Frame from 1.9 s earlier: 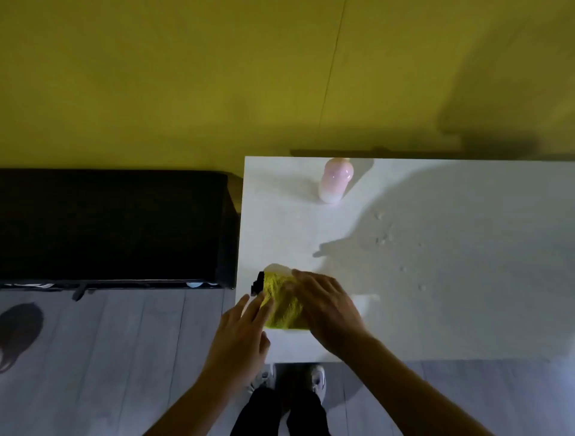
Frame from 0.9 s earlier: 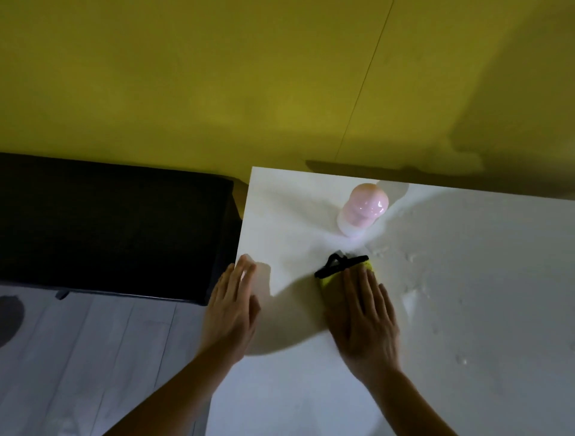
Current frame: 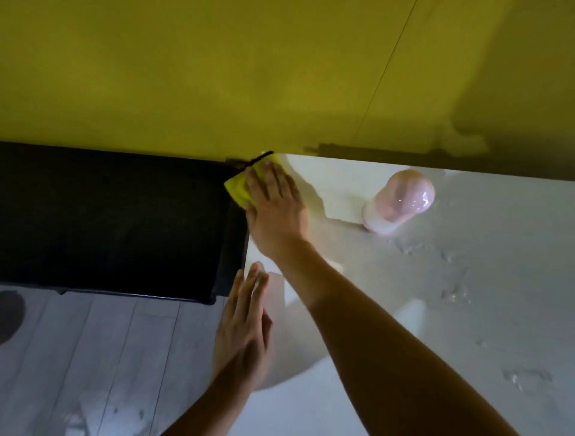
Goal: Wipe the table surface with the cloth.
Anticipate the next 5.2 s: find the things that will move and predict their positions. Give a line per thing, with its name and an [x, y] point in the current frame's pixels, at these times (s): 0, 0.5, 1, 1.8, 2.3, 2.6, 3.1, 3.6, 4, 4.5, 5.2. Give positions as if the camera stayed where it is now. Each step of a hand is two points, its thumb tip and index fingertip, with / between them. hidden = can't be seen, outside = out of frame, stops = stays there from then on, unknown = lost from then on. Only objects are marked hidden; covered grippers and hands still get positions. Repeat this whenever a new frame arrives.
yellow cloth with black trim: [259, 184] [288, 194] [301, 231] [279, 305] [263, 373] [446, 431] [267, 422] [277, 389] [426, 333] [404, 291] [422, 289]
left hand: [264, 311]/[262, 276] [262, 308]/[260, 275] [259, 305]/[253, 273] [218, 356]/[222, 320] [223, 360]/[237, 329] [235, 406]/[252, 376] [230, 431]/[228, 385] outside/[236, 391] [246, 409]/[253, 368] [244, 397]/[252, 370] [411, 214]/[382, 179]
right hand: [251, 204]/[253, 169] [277, 213]/[283, 176] [287, 252]/[299, 216] [270, 326]/[277, 289] [242, 399]/[256, 360] outside/[456, 409] outside/[260, 412] [253, 421]/[267, 373] [408, 338]/[439, 314] [390, 302]/[408, 271] [404, 302]/[429, 274]

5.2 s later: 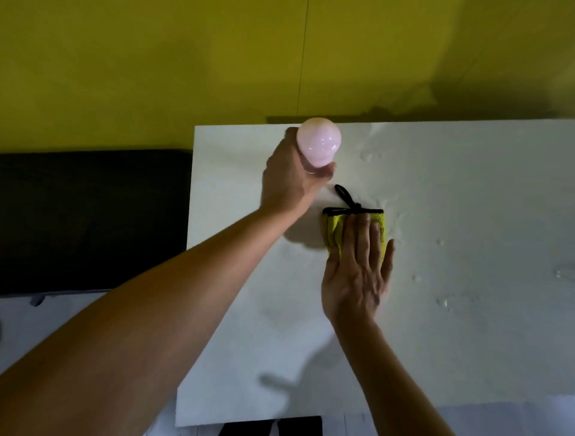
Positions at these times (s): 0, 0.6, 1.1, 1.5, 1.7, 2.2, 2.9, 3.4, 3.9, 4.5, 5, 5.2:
yellow cloth with black trim: [355, 236] [278, 201] [362, 140] [398, 133] [431, 139] [440, 170] [460, 210] [425, 249] [314, 310] [278, 353] [356, 357] [275, 348]
pink and white bottle: [315, 153] [222, 145] stops
left hand: [334, 165]/[304, 136] [224, 215]/[202, 198] [255, 265]/[251, 230] [267, 263]/[274, 232] [268, 263]/[275, 232] [266, 262]/[275, 232] [263, 259]/[265, 230] [257, 260]/[257, 231] [260, 263]/[261, 234] [252, 266]/[258, 236] [228, 324]/[232, 287] [225, 328]/[227, 285]
right hand: [340, 250]/[360, 221] [266, 218]/[269, 185] [345, 151]/[359, 124] [383, 143]/[397, 116] [410, 142]/[430, 123] [425, 173]/[441, 150] [446, 219]/[468, 195] [410, 266]/[423, 236] [298, 343]/[308, 297] [258, 389]/[268, 341] [332, 373]/[363, 339] [263, 381]/[264, 334]

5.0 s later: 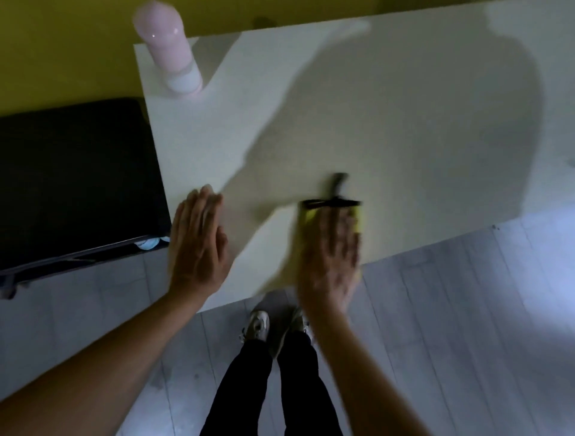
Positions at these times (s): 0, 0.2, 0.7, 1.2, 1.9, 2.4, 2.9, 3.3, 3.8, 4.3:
yellow cloth with black trim: [332, 227] [263, 237] [229, 168] [314, 164] [468, 187] [480, 153] [354, 145] [475, 100] [422, 71] [343, 53]
left hand: [217, 227]/[213, 195] [215, 230]/[207, 194] [218, 226]/[206, 197] [213, 227]/[206, 195] [322, 183]/[314, 153] [313, 175]/[308, 144] [319, 171]/[306, 146] [314, 173]/[310, 142] [315, 161]/[303, 140] [310, 135]/[301, 105]
right hand: [315, 246]/[335, 209] [259, 266]/[251, 226] [216, 193]/[215, 159] [305, 182]/[309, 148] [452, 196]/[479, 171] [461, 162]/[482, 134] [346, 161]/[344, 132] [465, 97]/[481, 80] [409, 76]/[408, 56] [336, 63]/[323, 40]

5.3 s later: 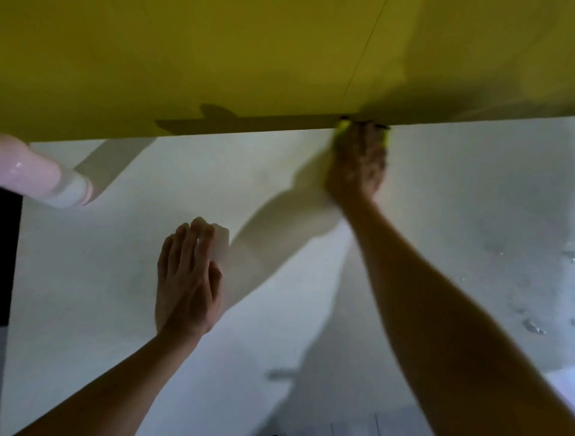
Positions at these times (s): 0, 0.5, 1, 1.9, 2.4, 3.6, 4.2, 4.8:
yellow cloth with black trim: [361, 144] [422, 233] [407, 331] [565, 311] [439, 283] [347, 228] [333, 166] [306, 138]
left hand: [209, 263]/[205, 227] [210, 267]/[207, 231] [299, 300]/[300, 262] [333, 308]/[333, 271] [322, 307]/[310, 270] [314, 302]/[301, 269] [316, 228]/[305, 194] [314, 227]/[303, 194]
right hand: [345, 142]/[360, 121] [405, 240]/[423, 214] [386, 336]/[393, 302] [548, 311]/outside [425, 289]/[419, 263] [336, 253]/[332, 219] [323, 191]/[318, 157] [299, 165]/[291, 133]

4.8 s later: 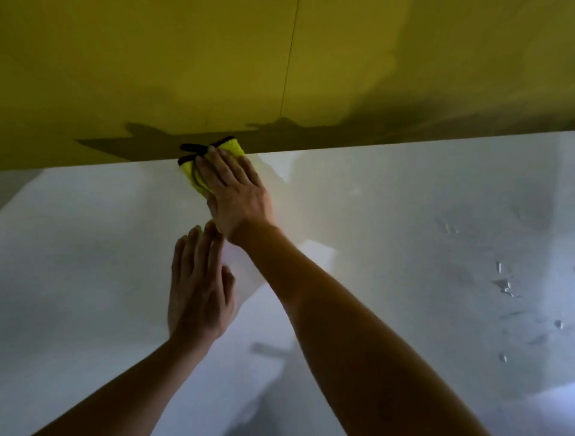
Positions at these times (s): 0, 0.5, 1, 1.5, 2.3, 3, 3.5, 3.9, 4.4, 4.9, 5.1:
yellow cloth with black trim: [217, 167] [348, 187] [394, 234] [388, 302] outside [495, 265] [503, 229] [458, 204] [385, 176] [351, 170] [417, 152]
left hand: [225, 265]/[213, 229] [226, 266]/[217, 229] [227, 270]/[218, 232] [273, 311]/[265, 271] [391, 308]/[391, 270] [385, 305]/[375, 270] [374, 289]/[367, 264] [356, 259]/[344, 221] [353, 255]/[341, 221] stops
right hand: [209, 196]/[199, 161] [332, 189]/[338, 168] [378, 242]/[391, 214] [374, 319]/[380, 285] [552, 330]/outside [476, 276]/[489, 247] [485, 232]/[499, 210] [445, 208]/[441, 185] [381, 194]/[372, 166] [345, 195]/[343, 162] [408, 166]/[402, 138]

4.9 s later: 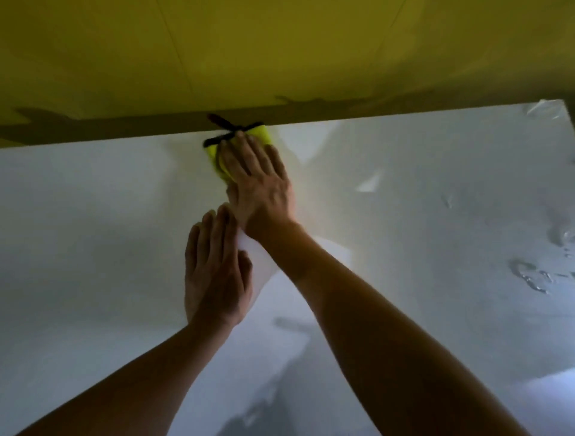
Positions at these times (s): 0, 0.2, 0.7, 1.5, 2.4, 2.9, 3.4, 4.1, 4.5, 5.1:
yellow cloth with black trim: [241, 156] [321, 132] [318, 156] [380, 164] [515, 196] [537, 234] [461, 294] [529, 337] [483, 321] [523, 282]
left hand: [239, 250]/[224, 212] [239, 251]/[226, 213] [304, 237]/[296, 207] [350, 240]/[350, 202] [354, 235]/[353, 202] [353, 239]/[353, 204] [354, 241]/[357, 204] [403, 306]/[406, 269] [457, 296]/[456, 259] [449, 266]/[447, 230]
right hand: [235, 184]/[231, 146] [309, 150]/[305, 117] [308, 177]/[308, 145] [371, 187]/[366, 155] [492, 206]/[509, 179] [516, 238]/[526, 212] [451, 313]/[452, 282] [504, 344]/[517, 313] [462, 348]/[465, 312] [509, 303]/[518, 266]

